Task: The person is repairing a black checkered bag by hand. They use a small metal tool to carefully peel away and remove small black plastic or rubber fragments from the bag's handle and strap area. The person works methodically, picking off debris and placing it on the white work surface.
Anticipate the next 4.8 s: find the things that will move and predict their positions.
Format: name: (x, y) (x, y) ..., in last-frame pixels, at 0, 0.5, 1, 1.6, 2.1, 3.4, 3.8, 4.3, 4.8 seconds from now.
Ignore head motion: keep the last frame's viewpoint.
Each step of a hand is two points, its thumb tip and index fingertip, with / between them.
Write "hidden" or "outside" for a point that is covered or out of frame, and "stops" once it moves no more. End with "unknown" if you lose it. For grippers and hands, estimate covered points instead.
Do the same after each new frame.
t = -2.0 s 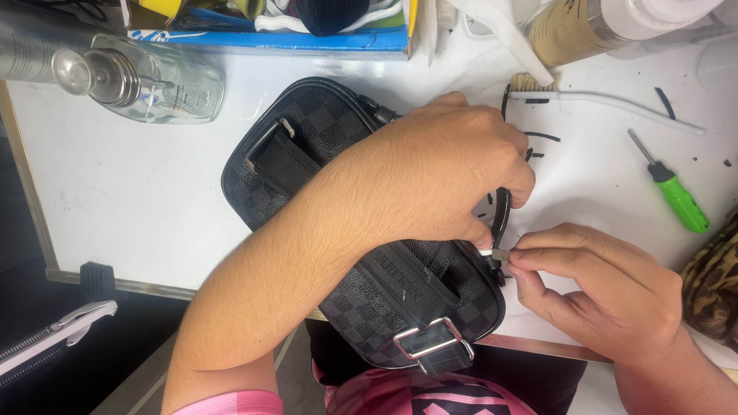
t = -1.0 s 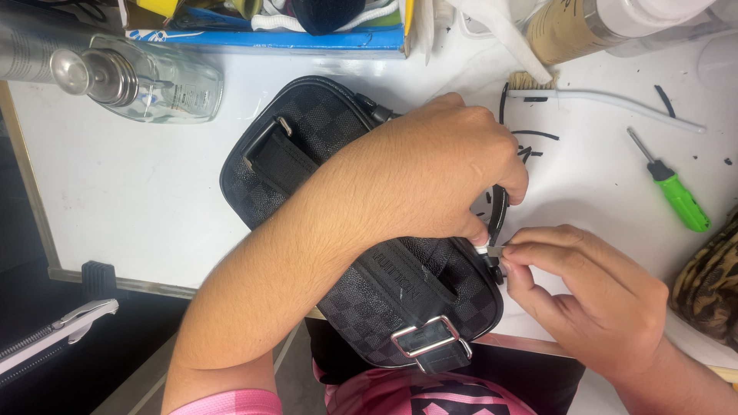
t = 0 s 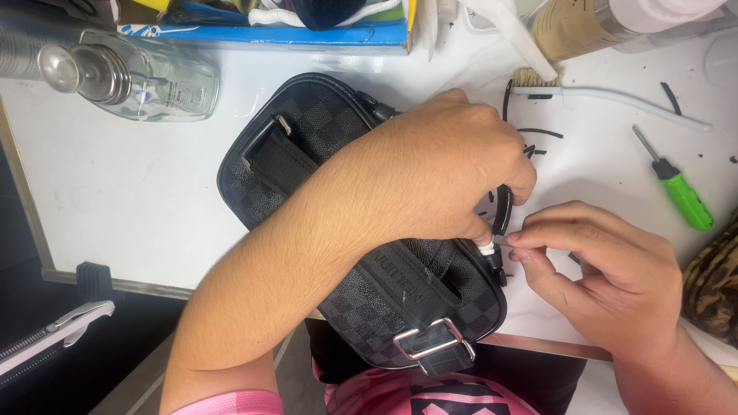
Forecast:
small metal blade: (500, 240) (500, 242) (497, 245) (495, 245) (498, 241) (548, 226) (510, 247) (501, 242) (506, 234)
left hand: (479, 247)/(518, 201) (481, 246)/(518, 205) (481, 246)/(516, 208) (474, 245)/(509, 204) (476, 245)/(509, 208) (489, 234)/(516, 204) (483, 218)/(518, 187) (482, 257)/(516, 191) (486, 249)/(519, 192)
right hand: (517, 249)/(517, 235) (514, 250)/(517, 234) (510, 255)/(513, 239) (508, 258)/(508, 242) (511, 252)/(514, 237) (560, 226)/(572, 210) (527, 239)/(539, 237) (517, 259)/(522, 240) (523, 245)/(514, 252)

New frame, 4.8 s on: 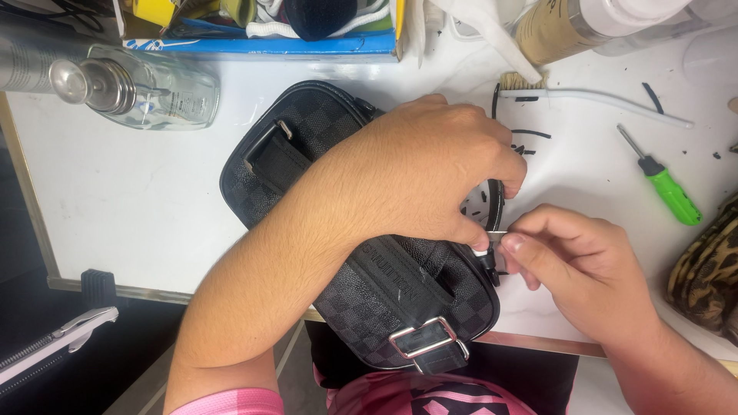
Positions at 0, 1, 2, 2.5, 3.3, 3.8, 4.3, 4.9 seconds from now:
left hand: (477, 248)/(505, 192) (472, 247)/(501, 186) (470, 246)/(500, 187) (473, 242)/(501, 185) (476, 242)/(501, 183) (475, 236)/(500, 185) (477, 235)/(498, 189) (483, 229)/(502, 186)
right hand: (514, 245)/(506, 251) (515, 242)/(503, 262) (512, 241)/(503, 262) (513, 236)/(501, 256) (514, 231)/(501, 252) (513, 229)/(501, 248) (513, 226)/(500, 245) (513, 222)/(501, 242)

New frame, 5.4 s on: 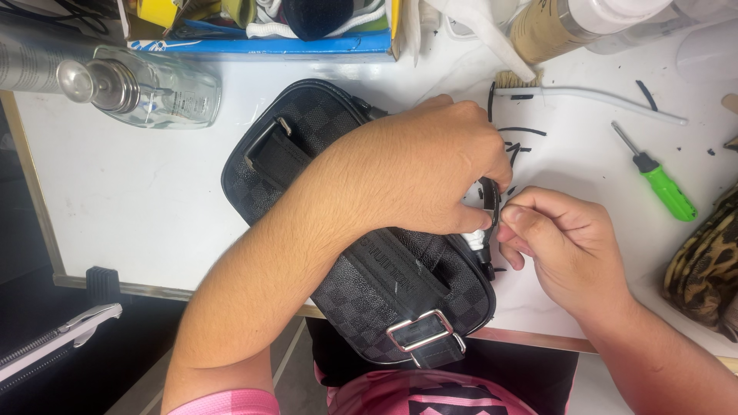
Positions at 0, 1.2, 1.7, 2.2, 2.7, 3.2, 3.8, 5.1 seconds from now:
small metal blade: (495, 213) (496, 203) (495, 199) (494, 196) (492, 193) (493, 190) (495, 187) (501, 231)
left hand: (483, 220)/(499, 189) (487, 214)/(503, 190) (487, 212)/(503, 193) (486, 209)/(503, 192) (485, 205)/(502, 191) (481, 203)/(495, 192) (487, 200)/(493, 193) (473, 214)/(504, 183)
right hand: (514, 212)/(503, 233) (516, 201)/(506, 225) (515, 197)/(503, 221) (515, 195)/(503, 217) (514, 193)/(501, 214) (515, 189)/(503, 210) (517, 186)/(505, 207) (523, 227)/(517, 248)

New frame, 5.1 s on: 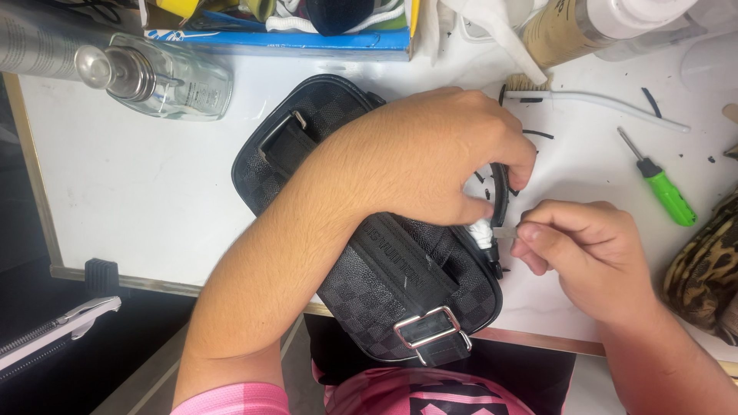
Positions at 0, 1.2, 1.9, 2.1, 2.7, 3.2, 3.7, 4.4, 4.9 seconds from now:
left hand: (481, 213)/(514, 182) (475, 240)/(501, 192) (474, 238)/(500, 193) (476, 237)/(500, 191) (480, 231)/(504, 188) (478, 236)/(503, 193) (480, 235)/(505, 187) (484, 228)/(503, 187) (481, 247)/(508, 190)
right hand: (527, 228)/(521, 249) (516, 233)/(504, 249) (517, 231)/(504, 248) (518, 231)/(505, 248) (516, 226)/(504, 243) (521, 228)/(507, 242) (516, 227)/(503, 242) (519, 219)/(507, 236) (523, 231)/(510, 244)

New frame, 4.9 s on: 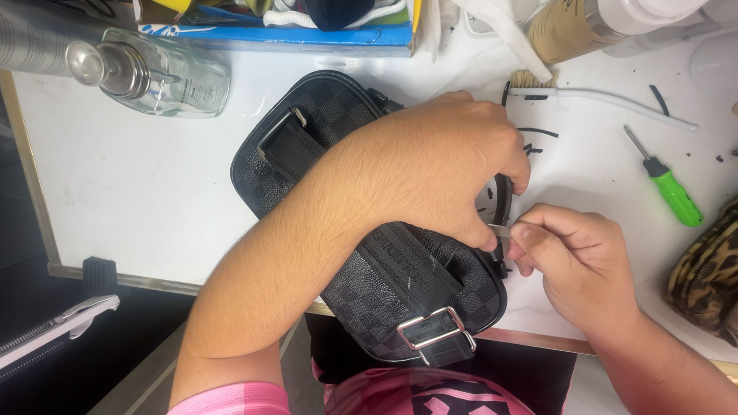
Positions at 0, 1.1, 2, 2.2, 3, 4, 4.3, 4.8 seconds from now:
small metal blade: (500, 231) (501, 227) (503, 209) (503, 215) (502, 222) (552, 225) (530, 213) (518, 200)
left hand: (484, 247)/(511, 190) (484, 229)/(507, 189) (492, 214)/(507, 194) (488, 221)/(509, 193) (487, 227)/(510, 193) (500, 194)/(513, 165) (493, 209)/(509, 181) (503, 208)/(509, 185)
right hand: (525, 231)/(511, 244) (522, 225)/(509, 241) (524, 212)/(512, 232) (525, 216)/(513, 232) (522, 221)/(510, 234) (570, 217)/(596, 227) (549, 215)/(576, 191) (532, 207)/(538, 192)

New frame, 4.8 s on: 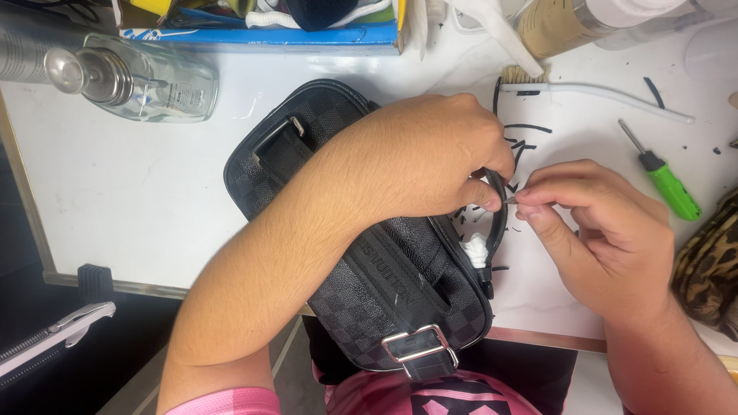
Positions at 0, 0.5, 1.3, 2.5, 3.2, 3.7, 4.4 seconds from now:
small metal blade: (512, 201) (511, 201) (508, 205) (502, 206) (499, 224) (497, 232) (496, 231)
left hand: (498, 209)/(503, 186) (497, 208)/(501, 187) (497, 207)/(504, 182) (495, 207)/(500, 184) (498, 203)/(503, 178) (493, 198)/(501, 174) (496, 191)/(501, 167)
right hand: (527, 207)/(532, 192) (525, 209)/(525, 188) (527, 208)/(526, 197) (520, 213)/(519, 200) (516, 232)/(516, 216) (513, 241)/(511, 225) (514, 238)/(511, 226)

